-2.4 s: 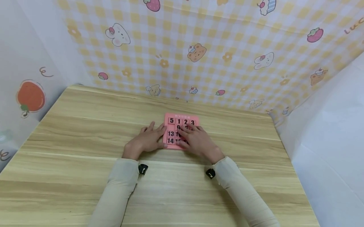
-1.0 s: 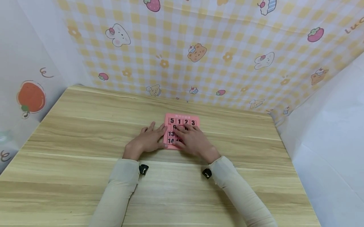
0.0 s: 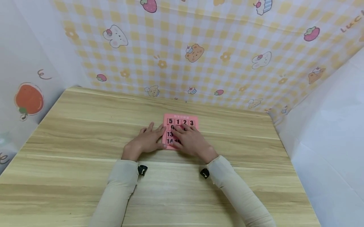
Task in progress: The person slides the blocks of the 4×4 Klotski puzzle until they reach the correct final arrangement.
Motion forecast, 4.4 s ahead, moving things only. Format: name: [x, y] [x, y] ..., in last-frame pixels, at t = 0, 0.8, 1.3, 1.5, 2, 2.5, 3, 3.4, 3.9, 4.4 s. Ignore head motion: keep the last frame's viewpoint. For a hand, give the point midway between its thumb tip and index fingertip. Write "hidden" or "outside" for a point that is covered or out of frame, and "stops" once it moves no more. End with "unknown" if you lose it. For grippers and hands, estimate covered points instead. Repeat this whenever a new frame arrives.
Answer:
right hand: [168, 137] [166, 137] [167, 137] [169, 135] [179, 134] stops

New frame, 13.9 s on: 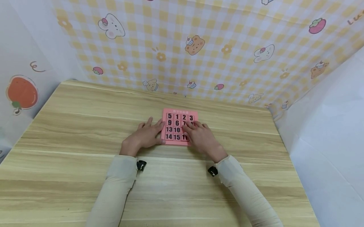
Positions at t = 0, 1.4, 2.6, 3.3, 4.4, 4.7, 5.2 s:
right hand: [181, 130] [184, 133] [183, 146] [183, 144] [184, 142] stops

